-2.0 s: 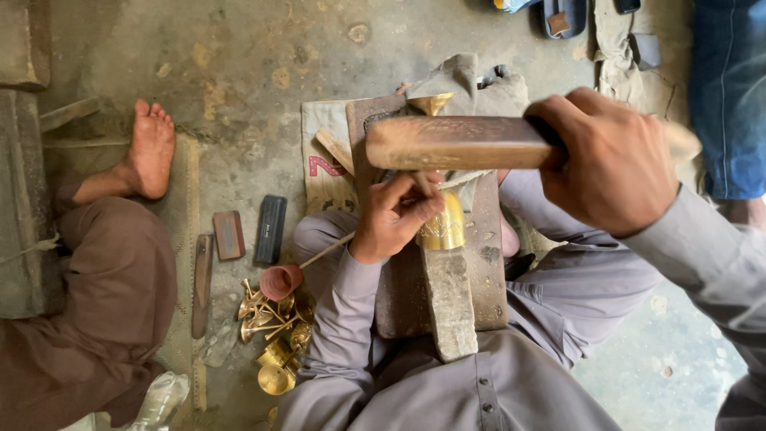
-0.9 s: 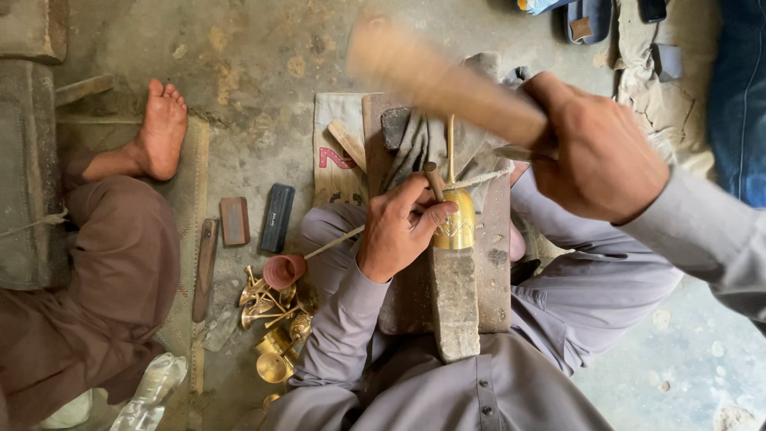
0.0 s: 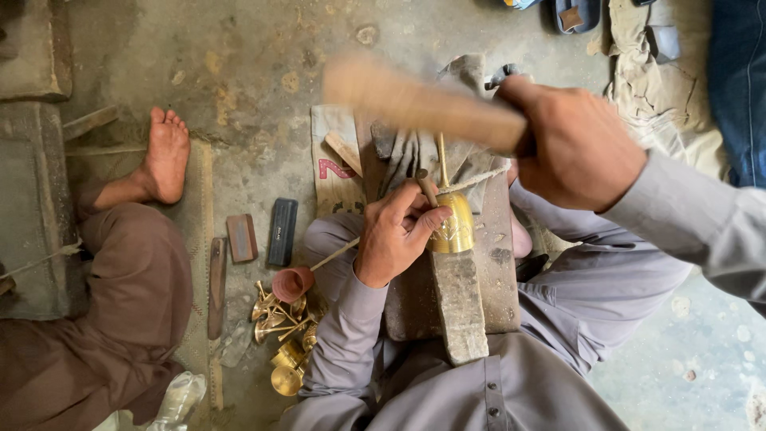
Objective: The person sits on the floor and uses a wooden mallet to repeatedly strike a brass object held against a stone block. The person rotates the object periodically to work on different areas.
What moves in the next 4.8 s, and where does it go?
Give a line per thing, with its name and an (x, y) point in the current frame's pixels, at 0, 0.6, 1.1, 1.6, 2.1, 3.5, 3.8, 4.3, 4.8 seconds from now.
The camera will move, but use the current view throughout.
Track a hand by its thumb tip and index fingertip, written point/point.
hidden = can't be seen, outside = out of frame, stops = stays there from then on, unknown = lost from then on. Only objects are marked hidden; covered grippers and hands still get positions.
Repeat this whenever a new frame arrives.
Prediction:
wooden mallet stick: (485, 123) (524, 127) (501, 134) (565, 144) (572, 52) (553, 65) (600, 90) (544, 67) (505, 81)
small metal chisel: (431, 196) (433, 200) (433, 199) (431, 195) (427, 163) (441, 160) (442, 162) (431, 164) (435, 163)
left hand: (448, 210)/(435, 193) (451, 212)/(438, 196) (452, 215)/(440, 197) (441, 200)/(429, 179) (444, 182)/(429, 172) (456, 182)/(439, 161) (457, 182)/(437, 162) (452, 183)/(432, 175) (453, 183)/(432, 169)
right hand: (526, 143)/(505, 114) (527, 125)/(516, 104) (533, 154)/(532, 119) (578, 147)/(570, 121) (573, 134)/(584, 61) (592, 104)/(575, 41) (617, 100)/(587, 67) (574, 87)/(574, 49) (542, 73)/(534, 60)

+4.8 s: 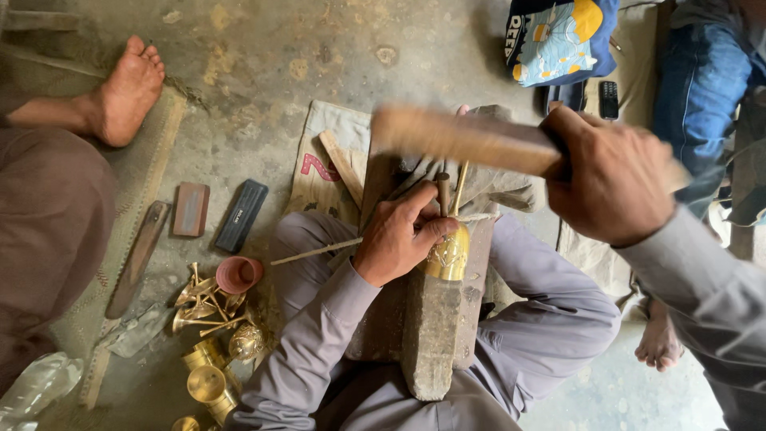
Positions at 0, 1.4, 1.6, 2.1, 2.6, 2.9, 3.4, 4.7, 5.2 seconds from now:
wooden mallet stick: (527, 150) (517, 146) (533, 125) (525, 126) (521, 137) (520, 150) (555, 170) (559, 349) (501, 351)
small metal chisel: (445, 200) (449, 201) (448, 203) (448, 209) (446, 208) (451, 209) (427, 205) hidden hidden
left hand: (458, 223)/(438, 205) (460, 226)/(442, 206) (458, 227)/(438, 209) (457, 235)/(441, 213) (457, 232)/(445, 206) (460, 235)/(444, 208) (440, 223)/(428, 207) unknown
right hand: (560, 153)/(555, 140) (553, 165)/(550, 144) (545, 153)/(551, 134) (543, 169)/(546, 134) (552, 158)/(546, 126) (560, 170)/(556, 151) (590, 169)/(591, 164) (531, 374)/(546, 358) (497, 384)/(517, 359)

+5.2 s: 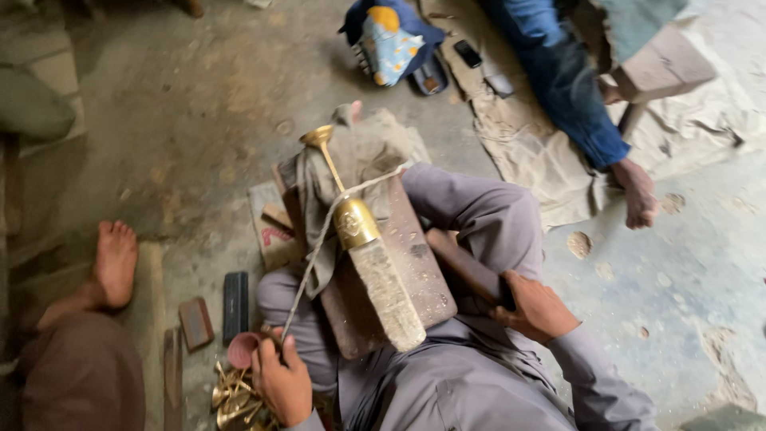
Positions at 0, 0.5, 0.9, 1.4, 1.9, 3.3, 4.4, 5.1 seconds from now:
wooden mallet stick: (485, 281) (513, 246) (478, 163) (391, 124) (402, 131) (403, 158) (378, 148) (396, 149)
small metal chisel: hidden (273, 302) (324, 222) (341, 212) (347, 212) (345, 216) stops
left hand: (291, 339)/(279, 338) (298, 301)/(286, 297) (337, 225)/(326, 211) (353, 221)/(336, 208) (358, 225)/(343, 211) (356, 221)/(343, 215) (356, 223)/(343, 216) (356, 223)/(341, 222)
right hand: (497, 311)/(504, 279) (521, 275)/(537, 256) (475, 213)/(488, 189) (409, 166)/(405, 132) (420, 169)/(410, 148) (419, 162)/(395, 149) (401, 153)/(383, 137) (393, 147)/(382, 141)

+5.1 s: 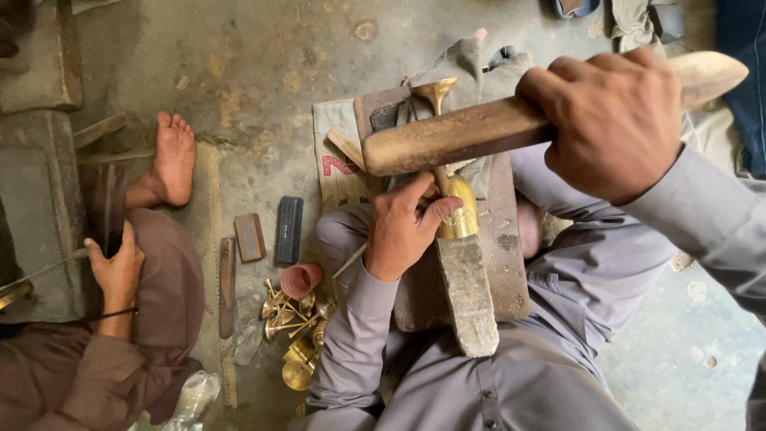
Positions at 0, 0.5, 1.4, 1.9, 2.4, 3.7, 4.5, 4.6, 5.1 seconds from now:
wooden mallet stick: (551, 115) (550, 118) (528, 127) (537, 140) (589, 116) (552, 98) (558, 86) (537, 74) (552, 101)
small metal chisel: (443, 186) (443, 186) (434, 191) (436, 186) (444, 183) (429, 174) (428, 167) (429, 166) (437, 167)
left hand: (461, 199)/(440, 188) (460, 196)/(438, 189) (455, 200)/(436, 196) (453, 192)/(438, 181) (464, 190)/(444, 187) (447, 187)/(432, 179) (449, 182)/(430, 178) (449, 182)/(430, 177) (456, 186)/(434, 180)
right hand: (547, 111)/(535, 99) (547, 116)/(534, 96) (541, 126)/(527, 96) (557, 154)/(558, 111) (571, 124)/(564, 102) (578, 113)/(550, 76) (566, 110)/(571, 71) (543, 109)/(556, 66) (577, 112)/(563, 81)

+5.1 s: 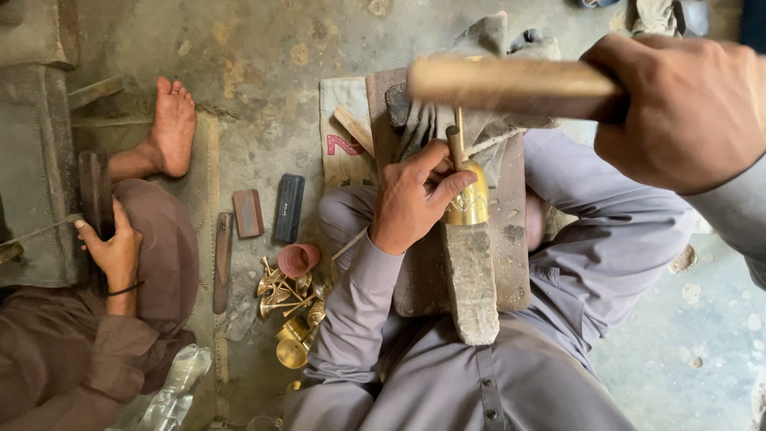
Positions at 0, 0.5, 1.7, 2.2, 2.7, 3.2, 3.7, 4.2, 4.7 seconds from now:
wooden mallet stick: (586, 92) (638, 130) (657, 162) (694, 133) (699, 129) (685, 115) (660, 110) (670, 97) (643, 101)
small metal chisel: (456, 153) (474, 152) (499, 165) (500, 157) (494, 155) (489, 149) stops
left hand: (474, 175)/(452, 166) (485, 177)/(469, 141) (498, 186)/(500, 149) (499, 184)/(497, 144) (497, 182)/(487, 143) (494, 179)/(481, 141) (492, 180)/(481, 142) (497, 178)/(480, 145) (496, 178)/(477, 148)
right hand: (611, 106)/(601, 72) (615, 173)/(654, 118) (665, 184)/(680, 136) (665, 171)/(683, 124) (660, 167)/(679, 121) (656, 165)/(676, 121) (651, 160)/(673, 117) (633, 155)/(662, 112) (665, 130)/(662, 77)

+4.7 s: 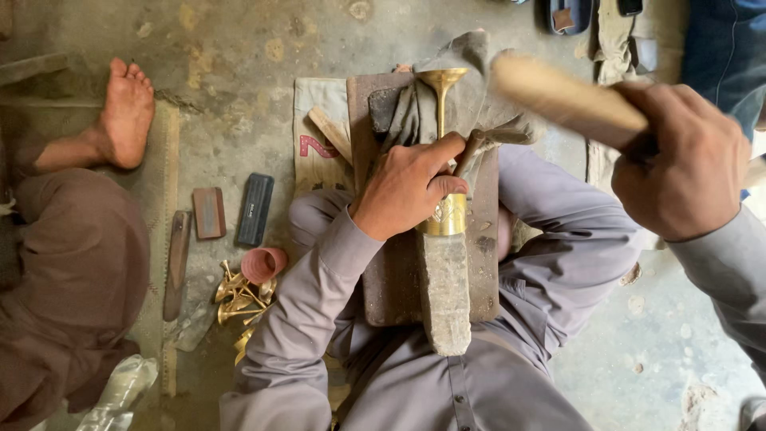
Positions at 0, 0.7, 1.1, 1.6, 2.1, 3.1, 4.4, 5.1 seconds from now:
wooden mallet stick: (610, 117) (614, 116) (630, 71) (609, 90) (612, 85) (576, 61) (535, 48) (571, 54)
small metal chisel: (466, 157) (459, 153) (459, 150) (459, 147) (452, 146) (442, 147) (433, 146) (429, 148)
left hand: (473, 184)/(455, 153) (469, 178)/(449, 151) (470, 178)/(450, 149) (470, 175)/(447, 151) (466, 173)/(444, 150) (464, 171)/(435, 160) (456, 165)/(433, 158) (450, 162)/(429, 156)
right hand: (628, 146)/(629, 96) (640, 131)/(626, 77) (628, 127)/(638, 71) (638, 114)/(629, 55) (628, 98)/(612, 59) (568, 70)/(559, 48) (538, 68)/(514, 34) (541, 63)/(518, 38)

